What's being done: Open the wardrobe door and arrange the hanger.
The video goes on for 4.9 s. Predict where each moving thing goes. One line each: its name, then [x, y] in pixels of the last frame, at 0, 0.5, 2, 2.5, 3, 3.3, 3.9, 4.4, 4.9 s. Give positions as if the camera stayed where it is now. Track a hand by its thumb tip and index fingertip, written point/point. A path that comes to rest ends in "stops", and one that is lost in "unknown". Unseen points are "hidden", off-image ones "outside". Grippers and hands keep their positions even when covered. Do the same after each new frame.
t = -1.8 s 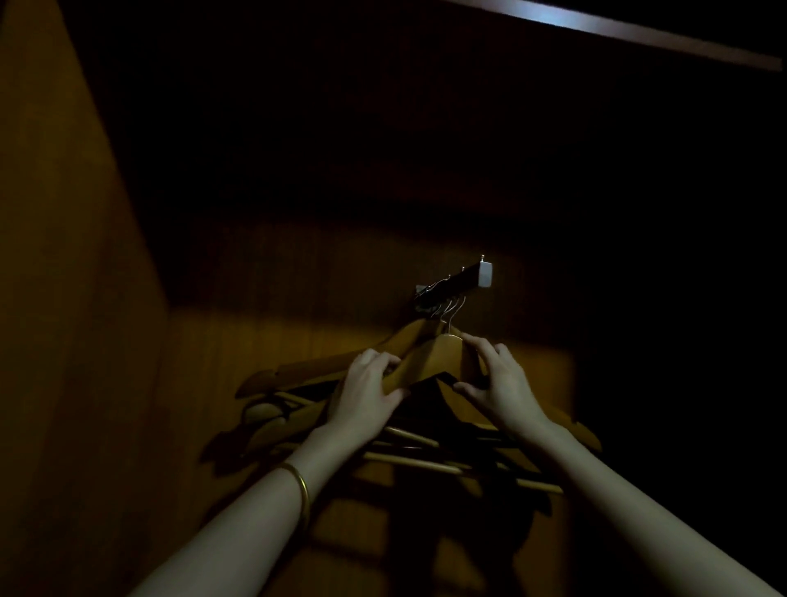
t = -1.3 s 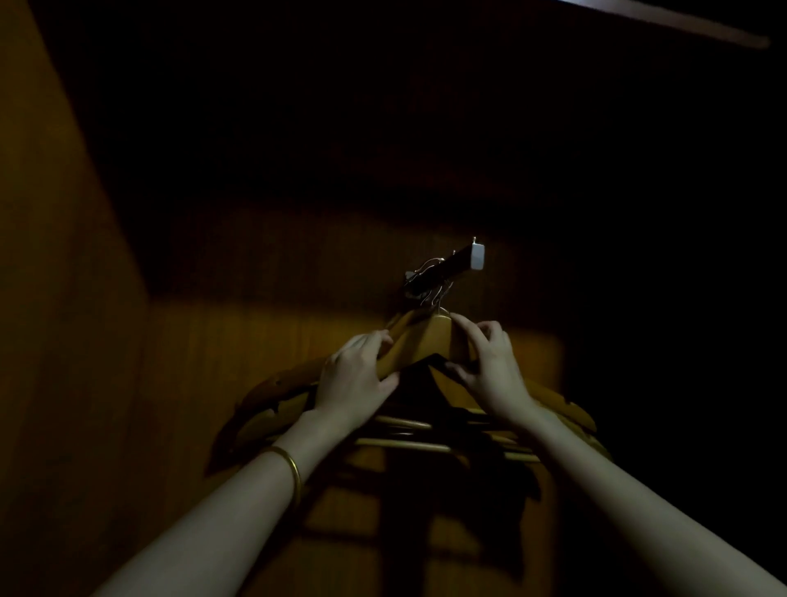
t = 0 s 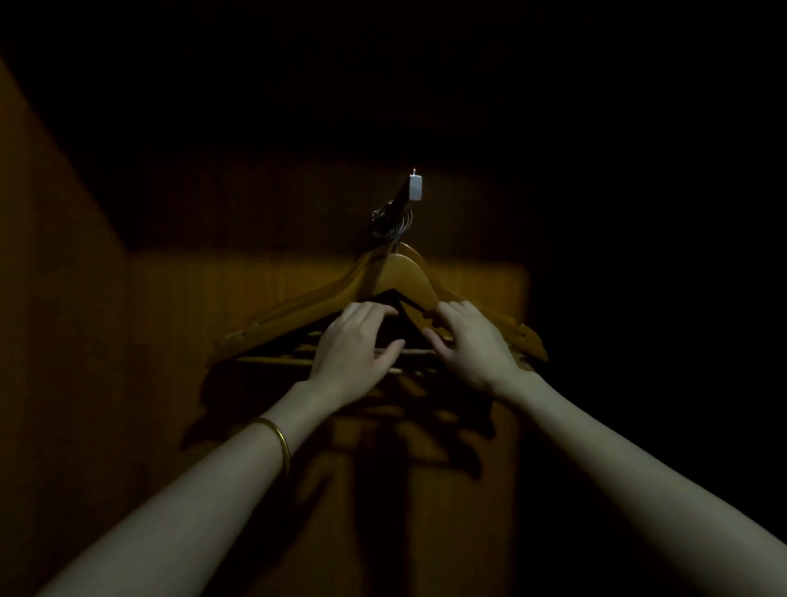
wide-shouldered wooden hanger: hidden hidden hidden hidden outside outside [363, 548] [414, 346] [423, 273]
left hand: [404, 335]/[398, 306] [394, 537]/[385, 509] unknown
right hand: [421, 325]/[425, 312] [421, 510]/[425, 500] outside unknown

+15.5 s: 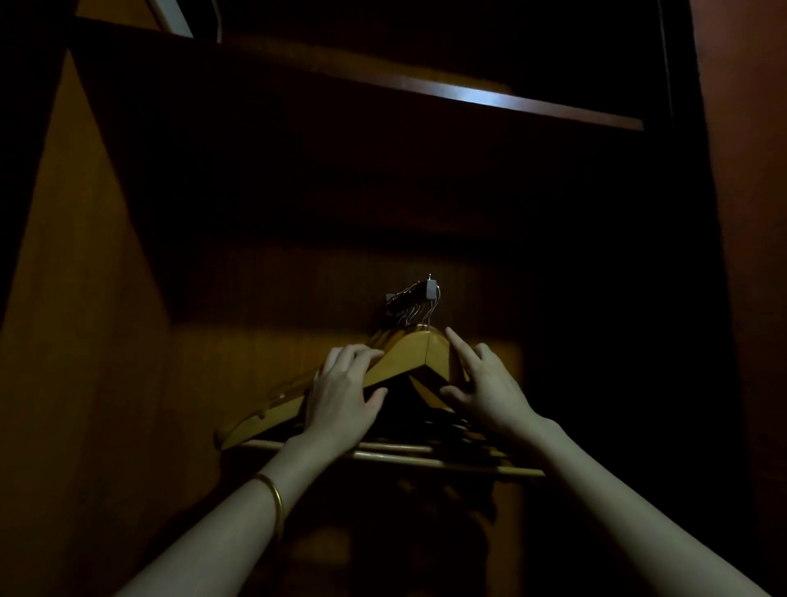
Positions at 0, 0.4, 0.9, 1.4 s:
left hand: [387, 381]/[383, 344] [397, 378]/[385, 328] [402, 400]/[387, 343] [400, 444]/[389, 385]
right hand: [440, 383]/[449, 317] [432, 373]/[445, 316] [432, 393]/[444, 335] [444, 440]/[457, 380]

